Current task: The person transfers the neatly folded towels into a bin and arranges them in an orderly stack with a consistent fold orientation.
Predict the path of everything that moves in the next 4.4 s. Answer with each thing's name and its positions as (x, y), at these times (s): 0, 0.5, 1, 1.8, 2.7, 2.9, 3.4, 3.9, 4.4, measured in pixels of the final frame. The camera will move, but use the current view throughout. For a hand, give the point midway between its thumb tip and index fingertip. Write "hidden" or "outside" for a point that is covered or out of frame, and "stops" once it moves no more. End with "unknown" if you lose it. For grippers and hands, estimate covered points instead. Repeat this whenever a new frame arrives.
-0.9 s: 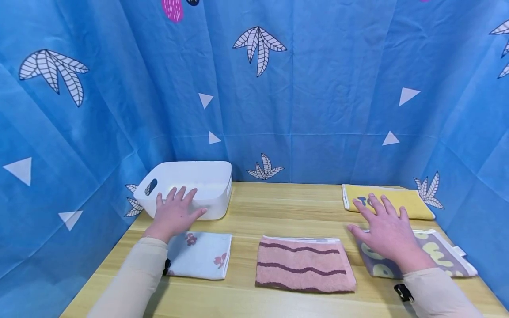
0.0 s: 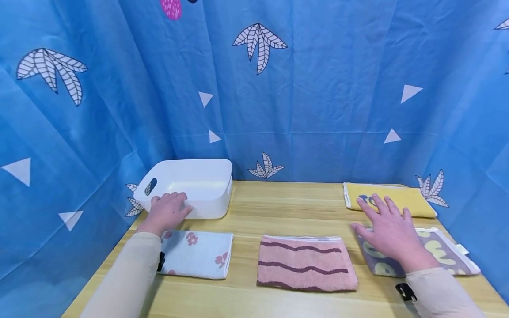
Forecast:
white plastic bin: (187, 186) (191, 187) (206, 186) (230, 187) (271, 189) (280, 189) (297, 189) (300, 189) (301, 189)
left hand: (186, 205) (192, 203) (208, 202) (233, 205) (276, 206) (286, 205) (305, 205) (309, 204) (295, 198)

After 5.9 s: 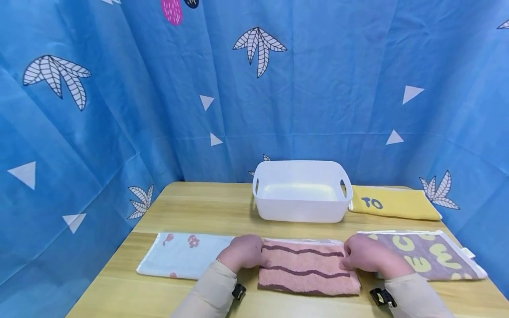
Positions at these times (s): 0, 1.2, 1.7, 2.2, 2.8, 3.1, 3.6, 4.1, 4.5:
pink striped towel: (307, 267) (307, 265) (307, 260) (305, 252) (306, 230) (305, 221) (306, 200) (304, 185) (303, 180)
left hand: (261, 264) (258, 261) (259, 256) (257, 246) (258, 222) (258, 211) (260, 194) (262, 181) (264, 177)
right hand: (344, 265) (344, 263) (339, 256) (335, 247) (339, 223) (340, 214) (340, 192) (337, 180) (336, 174)

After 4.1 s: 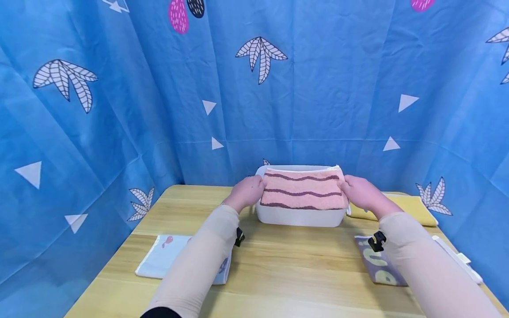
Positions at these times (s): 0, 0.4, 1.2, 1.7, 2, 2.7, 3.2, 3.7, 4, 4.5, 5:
light blue floral towel: (180, 255) (180, 255) (180, 255) (180, 255) (180, 255) (180, 255) (180, 255) (180, 255) (180, 255) (180, 255) (194, 257)
left hand: (262, 185) (264, 181) (264, 182) (266, 185) (266, 185) (267, 186) (266, 191) (240, 213) (222, 229) (206, 257) (201, 258)

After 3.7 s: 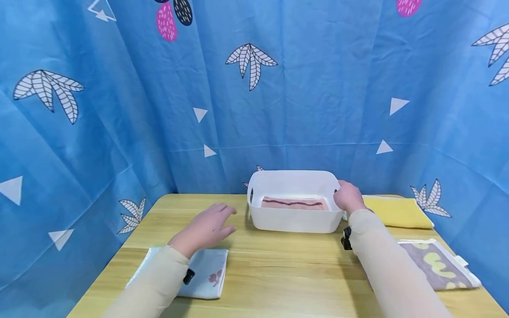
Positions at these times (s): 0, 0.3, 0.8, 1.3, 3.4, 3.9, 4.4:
light blue floral towel: (181, 271) (181, 271) (181, 271) (181, 272) (261, 267) (289, 268) (295, 267)
left hand: (233, 221) (214, 238) (198, 268) (193, 270) (276, 267) (301, 270) (308, 268)

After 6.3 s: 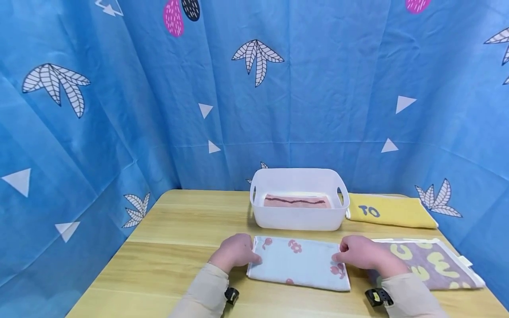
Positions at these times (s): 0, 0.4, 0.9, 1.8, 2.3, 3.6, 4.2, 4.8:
light blue floral towel: (298, 262) (298, 262) (298, 262) (296, 250) (298, 239) (299, 201) (298, 188) (297, 186)
left hand: (252, 260) (251, 263) (252, 263) (249, 252) (253, 239) (255, 201) (258, 187) (258, 184)
right hand: (336, 260) (335, 265) (337, 261) (335, 246) (339, 236) (336, 197) (335, 185) (331, 183)

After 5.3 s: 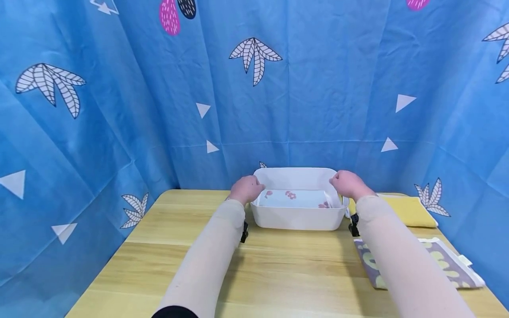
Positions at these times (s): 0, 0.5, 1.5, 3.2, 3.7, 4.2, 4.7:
purple towel with yellow letters: (435, 262) (435, 262) (435, 262) (435, 262) (410, 263) (397, 263) (372, 262)
left hand: (258, 189) (256, 187) (247, 190) stops

